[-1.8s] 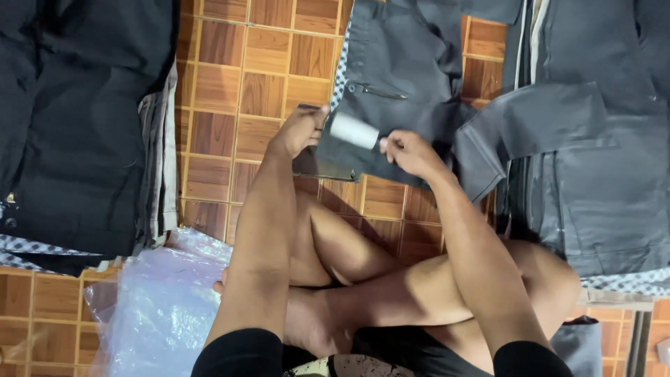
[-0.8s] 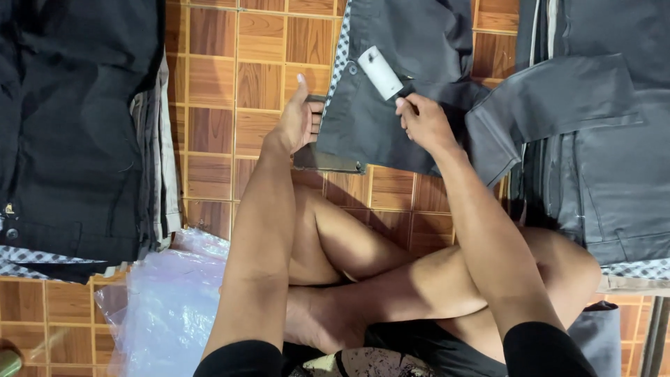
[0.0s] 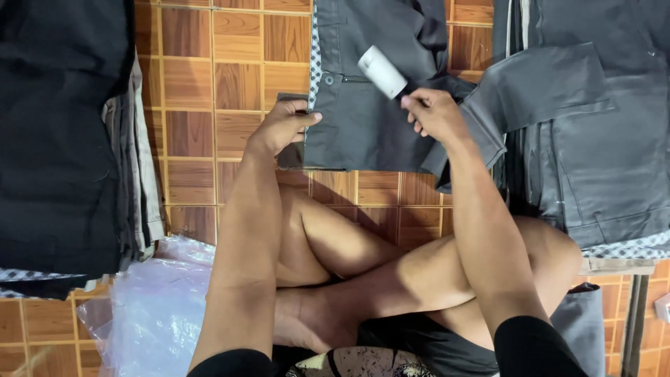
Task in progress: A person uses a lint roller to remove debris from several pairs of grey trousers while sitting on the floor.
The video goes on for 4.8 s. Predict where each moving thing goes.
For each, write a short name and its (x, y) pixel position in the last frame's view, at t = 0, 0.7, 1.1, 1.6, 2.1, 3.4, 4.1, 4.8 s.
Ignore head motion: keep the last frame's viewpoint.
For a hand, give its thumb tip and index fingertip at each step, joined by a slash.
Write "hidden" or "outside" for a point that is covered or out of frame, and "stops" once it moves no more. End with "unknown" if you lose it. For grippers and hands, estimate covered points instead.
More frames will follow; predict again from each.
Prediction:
white lint roller: (386, 76) (389, 112) (414, 97) (460, 69) (431, 78) (358, 122) (358, 161) (439, 80)
grey trousers with checkered waistband lining: (419, 86) (423, 87) (420, 86) (332, 97) (327, 100) (321, 100) (323, 101) (336, 100)
left hand: (321, 115)/(309, 107) (319, 115)/(314, 108) (313, 119)/(312, 118) (221, 121)/(208, 109) (405, 176)/(402, 167) (318, 88)/(338, 60) (316, 84)/(333, 55) (353, 97)/(349, 51)
right hand: (409, 102)/(404, 108) (416, 129)/(413, 133) (435, 120)/(427, 123) (459, 92)/(443, 102) (435, 99)/(422, 110) (384, 136)/(385, 146) (389, 160)/(389, 163) (443, 110)/(436, 116)

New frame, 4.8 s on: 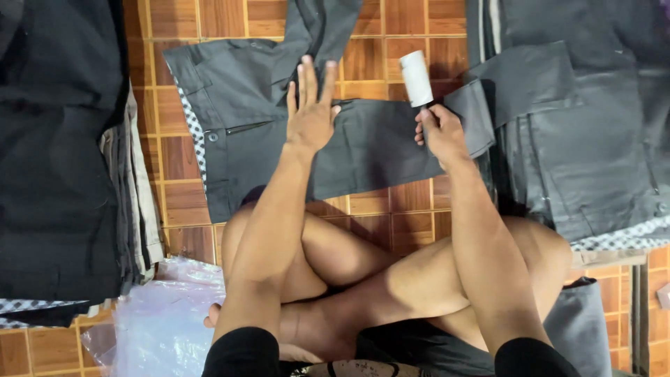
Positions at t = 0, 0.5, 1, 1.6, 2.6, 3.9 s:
white lint roller: (418, 86) (450, 113) (495, 92) (476, 73) (363, 115) (346, 113)
grey trousers with checkered waistband lining: (319, 113) (320, 120) (296, 156) (310, 157) (308, 164) (308, 164)
left hand: (336, 108)/(327, 65) (370, 148)/(337, 102) (324, 203)/(306, 159) (345, 32)/(327, 22) (343, 124)/(314, 94) (333, 137)/(303, 103)
right hand: (424, 114)/(418, 120) (441, 136)/(426, 147) (479, 117)/(462, 123) (467, 99)/(447, 104) (379, 135)/(374, 149) (372, 127)/(370, 133)

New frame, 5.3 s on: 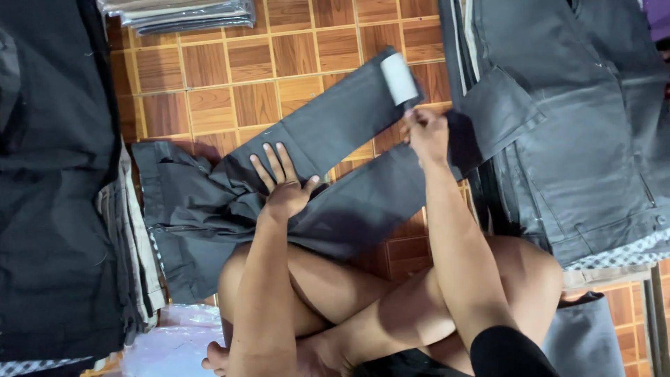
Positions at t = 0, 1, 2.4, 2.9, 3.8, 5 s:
white lint roller: (401, 85) (311, 150) (320, 145) (396, 77) (432, 51) (394, 76)
grey trousers with checkered waistband lining: (293, 204) (293, 204) (293, 204) (298, 203) (298, 184) (284, 183)
left hand: (315, 174)/(279, 147) (317, 174)/(281, 147) (319, 174)/(281, 147) (319, 173)/(284, 147) (269, 156)/(261, 132) (283, 180)/(229, 135)
right hand: (410, 114)/(405, 120) (339, 168)/(340, 168) (344, 160)/(344, 166) (391, 106)/(425, 88) (423, 91)/(429, 99) (393, 109)/(392, 110)

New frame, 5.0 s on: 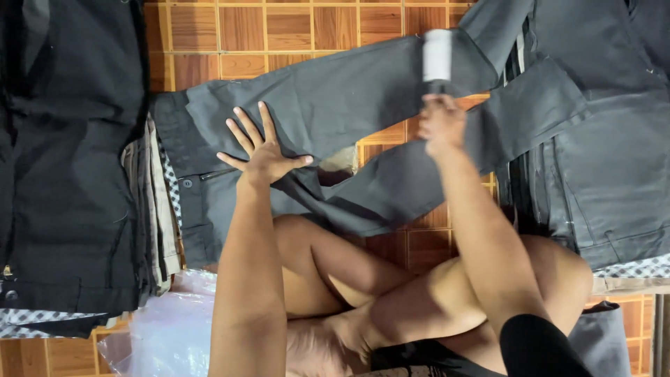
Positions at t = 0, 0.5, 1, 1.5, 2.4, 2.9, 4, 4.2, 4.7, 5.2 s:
white lint roller: (438, 62) (324, 98) (398, 67) (465, 93) (431, 77) (453, 66) (322, 132) (376, 94) (343, 142) (405, 99)
left hand: (309, 159)/(259, 105) (314, 163)/(262, 104) (316, 162)/(264, 104) (309, 164)/(266, 106) (321, 174)/(271, 105) (322, 174)/(269, 103) stops
right hand: (431, 97)/(428, 98) (342, 118)/(339, 127) (397, 104)/(396, 108) (462, 119)/(454, 123) (426, 112)/(420, 117) (462, 100)/(446, 97) (345, 151)/(343, 157) (387, 119)/(384, 128) (368, 163)/(366, 168) (414, 131)/(412, 132)

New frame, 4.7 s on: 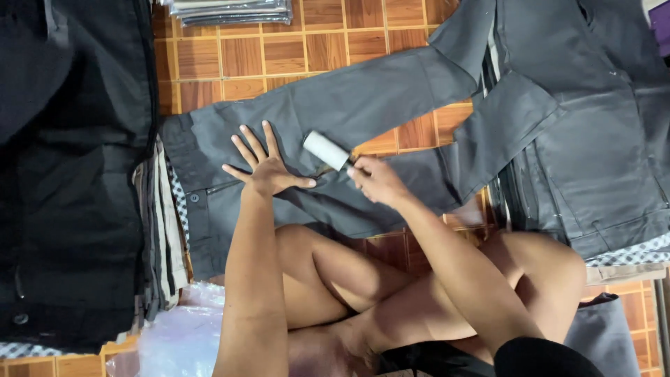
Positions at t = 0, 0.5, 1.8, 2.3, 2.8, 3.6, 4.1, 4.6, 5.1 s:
white lint roller: (331, 154) (385, 109) (420, 52) (387, 77) (366, 132) (318, 149) (320, 74) (289, 72) (274, 72)
grey trousers with checkered waistband lining: (317, 173) (317, 173) (321, 156) (347, 154) (356, 169) (366, 171) stops
left hand: (316, 185)/(262, 124) (316, 182)/(262, 123) (405, 119)/(405, 91) (325, 134)/(314, 102) (265, 138)/(261, 136) (241, 134)/(233, 138) (232, 135)/(230, 137) stops
right hand: (355, 172)/(354, 177) (395, 138)/(394, 140) (436, 81)/(416, 91) (403, 98)/(393, 107) (391, 136)/(393, 149) (352, 146)/(349, 154) (344, 97)/(347, 101) (318, 94)/(323, 94) (301, 86)/(307, 87)

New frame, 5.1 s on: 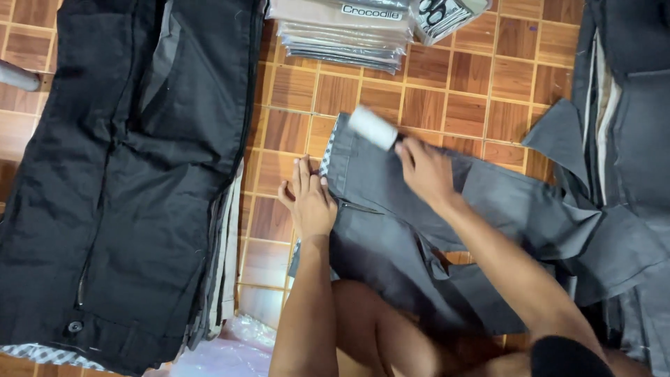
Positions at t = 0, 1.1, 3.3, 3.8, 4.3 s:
white lint roller: (377, 131) (440, 147) hidden (490, 69) (490, 69)
right hand: (399, 150)/(404, 150) (461, 171)/(467, 173) unknown

